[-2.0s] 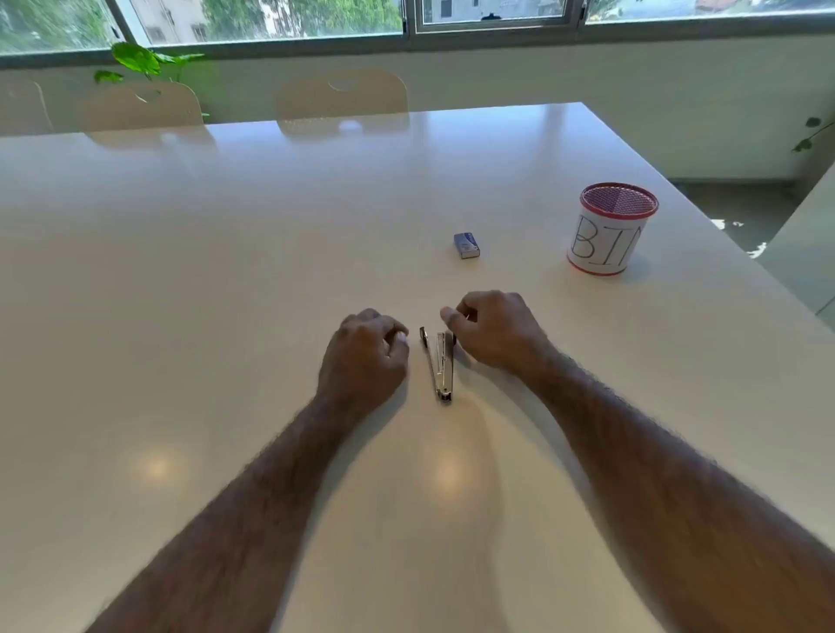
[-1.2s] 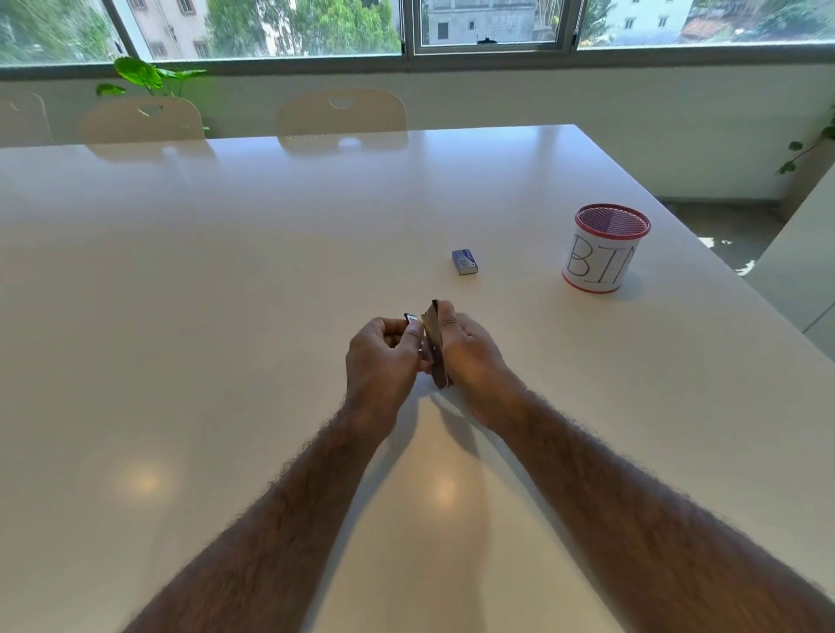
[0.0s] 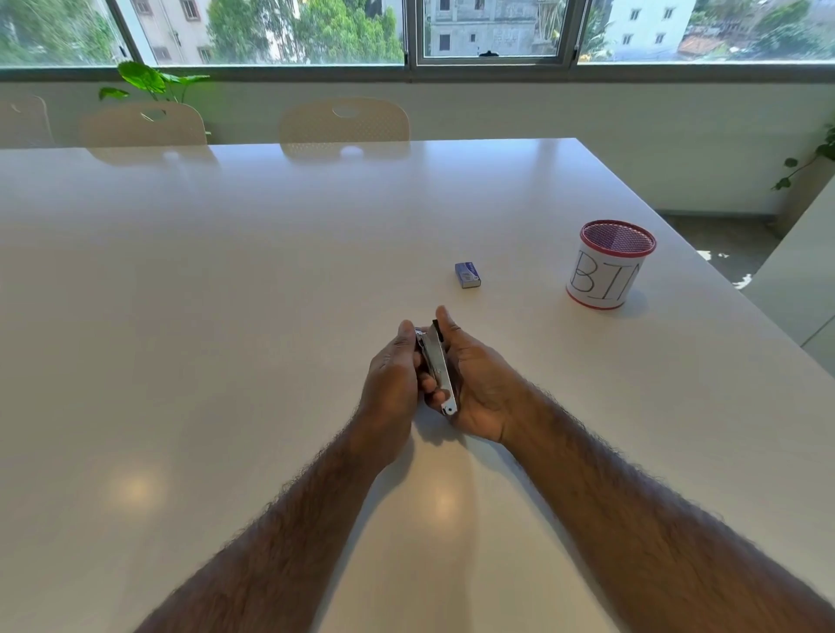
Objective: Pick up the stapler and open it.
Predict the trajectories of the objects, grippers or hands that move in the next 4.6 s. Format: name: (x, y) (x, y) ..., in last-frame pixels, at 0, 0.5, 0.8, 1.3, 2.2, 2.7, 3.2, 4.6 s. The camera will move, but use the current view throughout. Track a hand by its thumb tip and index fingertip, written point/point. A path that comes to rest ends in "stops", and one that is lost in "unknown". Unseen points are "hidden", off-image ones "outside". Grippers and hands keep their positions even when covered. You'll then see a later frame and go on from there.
metal stapler: (437, 369) (431, 394) (429, 379) (425, 355) (457, 411) (444, 423) (426, 419) (431, 426)
left hand: (408, 321)/(437, 354) (414, 329)/(448, 342) (411, 331)/(444, 336) (411, 331)/(460, 343) (429, 322)/(483, 343) (421, 320)/(471, 343) (405, 322)/(450, 343) (441, 315)/(447, 365)
right hand: (435, 308)/(407, 355) (426, 310)/(403, 349) (423, 311)/(405, 346) (452, 312)/(436, 338) (467, 338)/(462, 337) (438, 351)/(429, 342) (430, 369)/(444, 377) (442, 374)/(436, 371)

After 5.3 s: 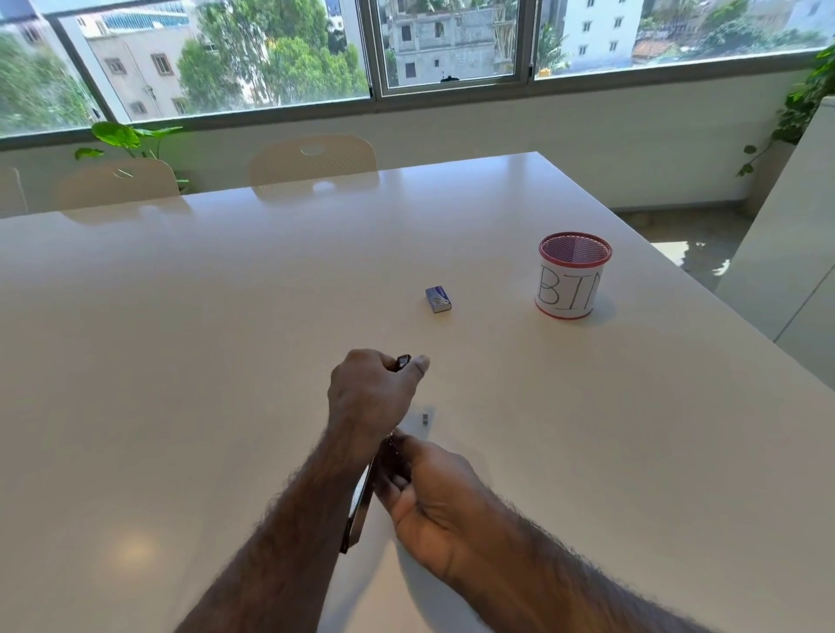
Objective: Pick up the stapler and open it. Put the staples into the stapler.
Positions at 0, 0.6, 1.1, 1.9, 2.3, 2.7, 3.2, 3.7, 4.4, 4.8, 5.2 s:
metal stapler: (374, 463) (360, 445) (318, 431) (334, 375) (343, 377) (347, 380) (346, 372) stops
thin strip of staples: hidden (380, 414) hidden hidden hidden hidden hidden (421, 383) (457, 360) hidden hidden
left hand: (424, 350)/(399, 395) (350, 344)/(372, 372) (313, 361)/(353, 366) (281, 377)/(296, 368) (304, 386)/(309, 368) (357, 384)/(358, 377) (385, 405)/(393, 402) (381, 404)/(390, 401) (429, 420)/(431, 404) (453, 377)/(458, 376) (538, 257)/(535, 257)
right hand: (383, 433)/(365, 438) (371, 423)/(359, 449) (329, 474)/(352, 447) (385, 352)/(383, 349) (396, 361)/(397, 352) (428, 367)/(424, 367) (403, 391)/(393, 392) (402, 390)/(397, 392) (433, 366)/(432, 365) (491, 311)/(493, 311) (581, 233)/(582, 234)

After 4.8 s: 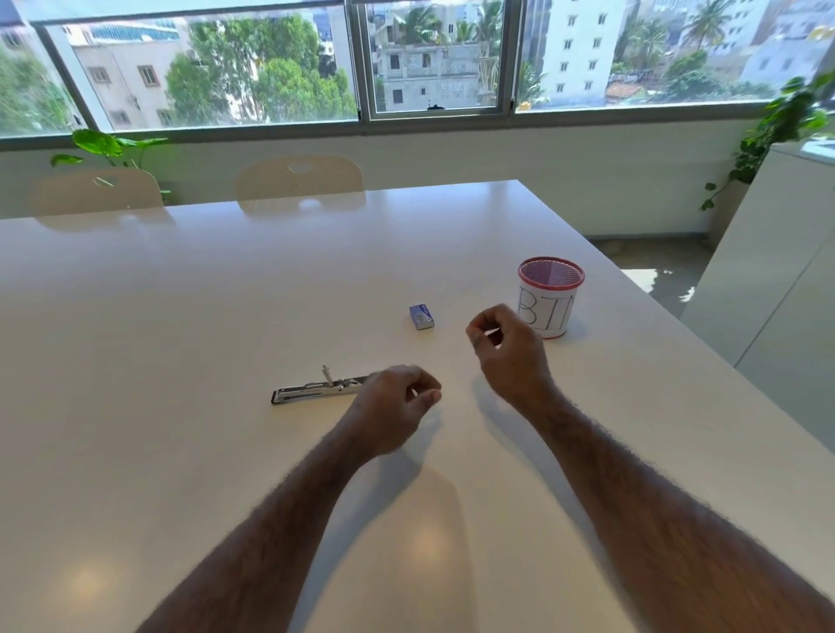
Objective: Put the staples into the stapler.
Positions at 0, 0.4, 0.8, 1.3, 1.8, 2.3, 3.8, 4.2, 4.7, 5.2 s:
small blue staple box: (421, 316) (421, 316) (421, 316) (432, 321) (443, 327) (467, 356) (441, 389) stops
left hand: (435, 392)/(440, 392) (517, 279)/(514, 279) (553, 259)/(554, 262) (448, 283)/(453, 265) (435, 325)/(445, 314) (463, 358)/(466, 347) (444, 387)/(444, 361) stops
right hand: (473, 329)/(474, 329) (556, 258)/(558, 259) (567, 260)/(563, 259) (544, 260)/(542, 256) (474, 330)/(474, 323) (477, 359)/(475, 343) (466, 377)/(475, 379) (454, 376)/(478, 376) (466, 377)/(477, 381) (468, 382)/(461, 376)

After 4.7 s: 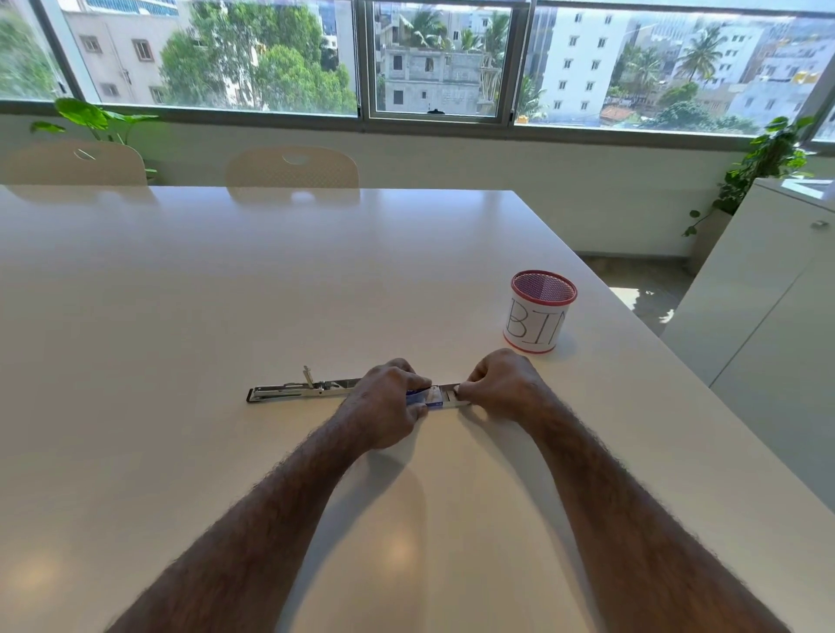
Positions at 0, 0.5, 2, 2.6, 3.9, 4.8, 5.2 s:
right hand: (452, 387)/(463, 392) (454, 392)/(448, 386) (483, 370)/(476, 363) (467, 385)/(473, 396) (457, 401)/(457, 386) (459, 399)/(456, 385) (462, 406)/(457, 383)

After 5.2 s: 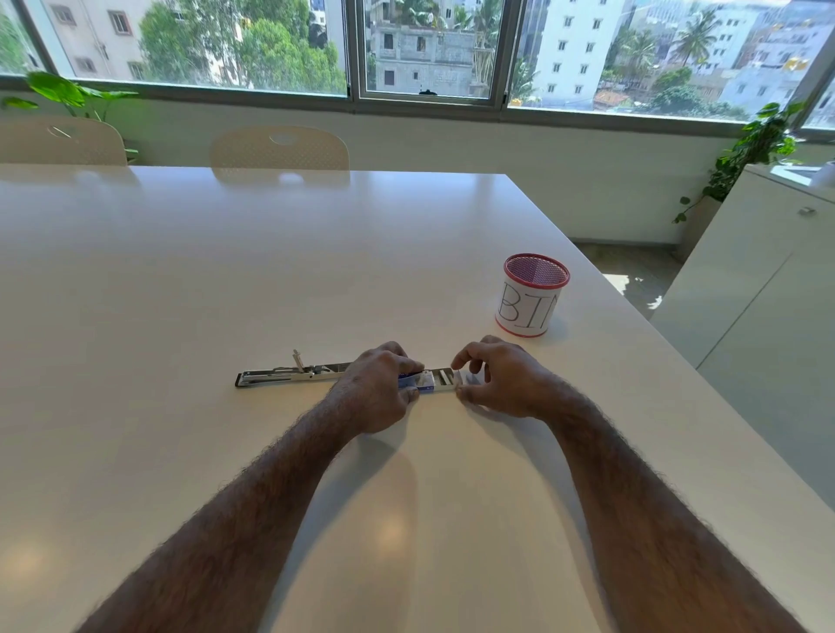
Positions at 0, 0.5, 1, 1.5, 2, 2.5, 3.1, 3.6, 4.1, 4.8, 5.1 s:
small blue staple box: (419, 381) (419, 382) (418, 381) (418, 381) (417, 383) (416, 383) (421, 386) (436, 389) (442, 364) (436, 312) (436, 316)
silver strip of staples: hidden hidden hidden hidden hidden hidden (450, 385) (474, 383) (475, 377) (484, 355) (471, 346)
left hand: (420, 382)/(422, 355) (420, 382)/(424, 355) (419, 381)/(423, 354) (419, 382)/(423, 355) (417, 385)/(425, 358) (416, 385)/(424, 358) (415, 381)/(431, 356) (447, 389)/(446, 371) (445, 373)/(451, 347) (432, 327)/(444, 302) (451, 324)/(429, 308)
right hand: (454, 389)/(449, 366) (450, 380)/(446, 363) (446, 381)/(440, 377) (447, 387)/(443, 365) (451, 391)/(441, 370) (450, 390)/(440, 373) (436, 392)/(433, 380) (467, 395)/(472, 371) (466, 376)/(470, 369) (470, 357)/(460, 339) (466, 351)/(467, 334)

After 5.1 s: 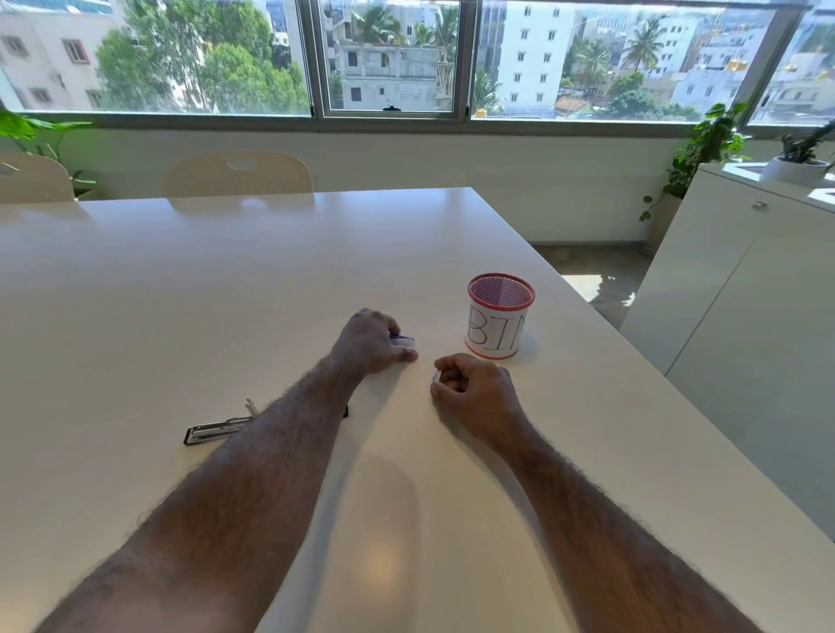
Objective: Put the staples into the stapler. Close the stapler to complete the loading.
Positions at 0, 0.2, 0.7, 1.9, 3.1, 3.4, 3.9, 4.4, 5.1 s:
metal stapler: (237, 426) (237, 426) (237, 426) (242, 437) (265, 443) (274, 437) stops
silver strip of staples: (438, 376) (437, 374) (421, 370) hidden hidden hidden hidden hidden hidden
left hand: (418, 353)/(396, 335) (422, 345)/(387, 337) (389, 325)/(382, 306) (229, 418)/(227, 407) (310, 364)/(329, 374) (313, 368)/(333, 374) (320, 387)/(346, 374) (318, 379)/(332, 388) (323, 378)/(340, 386)
right hand: (433, 382)/(434, 362) (433, 381)/(436, 363) (419, 373)/(424, 360) (328, 440)/(323, 426) (305, 397)/(304, 378) (305, 402)/(308, 382) (301, 400)/(304, 384) (317, 388)/(327, 380) (310, 410)/(317, 395)

